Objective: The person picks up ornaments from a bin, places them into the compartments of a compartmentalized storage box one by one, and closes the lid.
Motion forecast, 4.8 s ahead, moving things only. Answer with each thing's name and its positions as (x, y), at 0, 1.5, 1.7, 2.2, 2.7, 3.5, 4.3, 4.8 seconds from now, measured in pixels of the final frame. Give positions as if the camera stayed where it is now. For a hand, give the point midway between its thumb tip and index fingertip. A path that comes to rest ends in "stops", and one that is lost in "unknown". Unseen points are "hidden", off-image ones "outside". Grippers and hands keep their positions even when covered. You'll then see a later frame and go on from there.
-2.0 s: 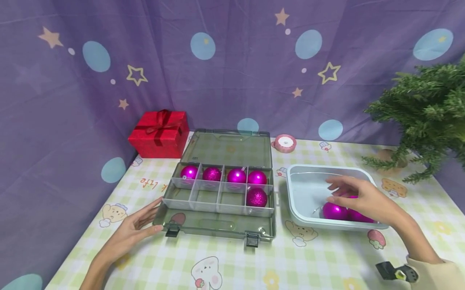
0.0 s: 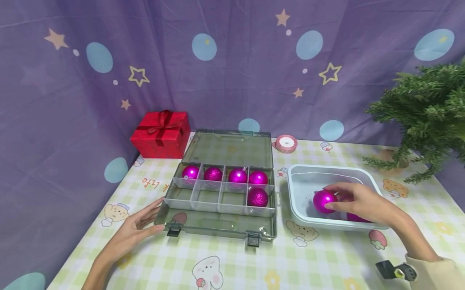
magenta ball ornament: (325, 201) (281, 183) (273, 182) (256, 182) (244, 184) (241, 185) (233, 196) (233, 196)
right hand: (320, 198) (278, 181) (270, 180) (252, 181) (239, 182) (236, 182) (259, 179) (278, 181)

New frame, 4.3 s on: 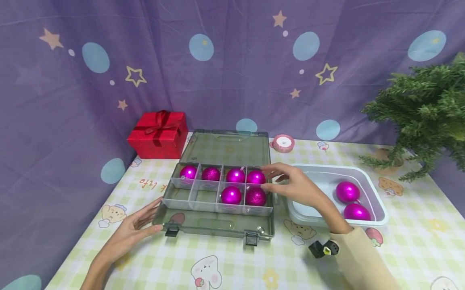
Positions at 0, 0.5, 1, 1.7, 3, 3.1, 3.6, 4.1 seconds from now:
magenta ball ornament: (347, 192) (347, 192) (347, 192) (346, 191) (328, 190) (328, 190) (323, 190) (316, 182)
right hand: (256, 178) (275, 180) (305, 180) (339, 186) (322, 189) (323, 190) (316, 188) (312, 181)

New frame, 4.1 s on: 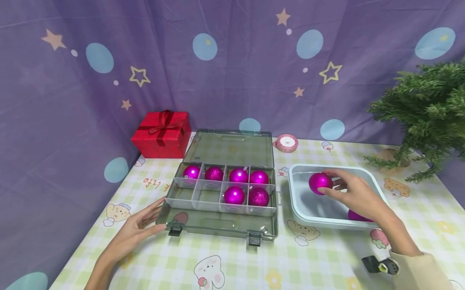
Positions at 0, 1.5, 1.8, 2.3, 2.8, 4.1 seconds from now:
magenta ball ornament: (320, 183) (265, 176) (252, 177) (233, 178) (216, 179) (209, 194)
right hand: (316, 182) (260, 175) (246, 175) (226, 176) (211, 178) (220, 177)

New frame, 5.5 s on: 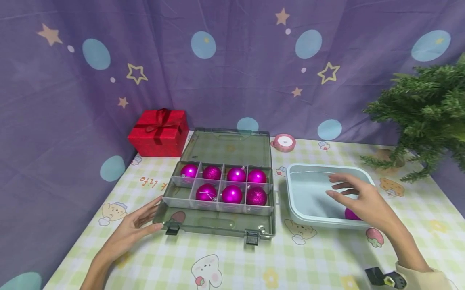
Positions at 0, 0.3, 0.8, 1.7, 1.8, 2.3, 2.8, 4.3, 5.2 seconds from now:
magenta ball ornament: (352, 214) (352, 214) (352, 214) (355, 211) (355, 211) (344, 210) (328, 194) (271, 174) (240, 172)
right hand: (322, 185) (334, 188) (341, 193) (345, 203) (345, 204) (340, 207) (324, 191) (268, 171) (235, 170)

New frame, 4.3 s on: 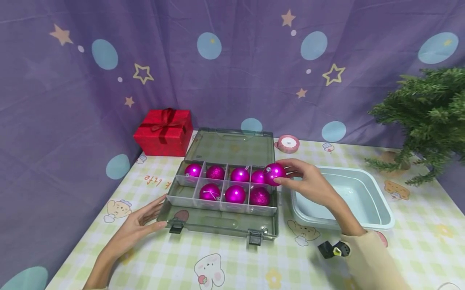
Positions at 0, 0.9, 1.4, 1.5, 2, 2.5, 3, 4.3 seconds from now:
magenta ball ornament: (275, 174) (244, 172) (231, 173) (229, 173) (216, 174) (202, 176) (193, 177) (186, 180)
right hand: (271, 172) (239, 170) (225, 170) (223, 170) (210, 172) (196, 173) (188, 175) (179, 177)

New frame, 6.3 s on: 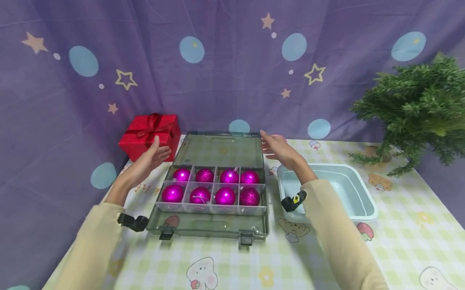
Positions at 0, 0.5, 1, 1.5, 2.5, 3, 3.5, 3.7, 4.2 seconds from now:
translucent gray storage box lid: (220, 150) (220, 150) (220, 150) (221, 148) (218, 134) (216, 138) (212, 150) (211, 155) (208, 171)
left hand: (159, 143) (167, 141) (167, 141) (167, 139) (155, 131) (148, 135) (143, 150) (141, 155) (138, 173)
right hand: (255, 137) (258, 138) (256, 139) (256, 136) (262, 126) (265, 134) (266, 148) (267, 154) (267, 172)

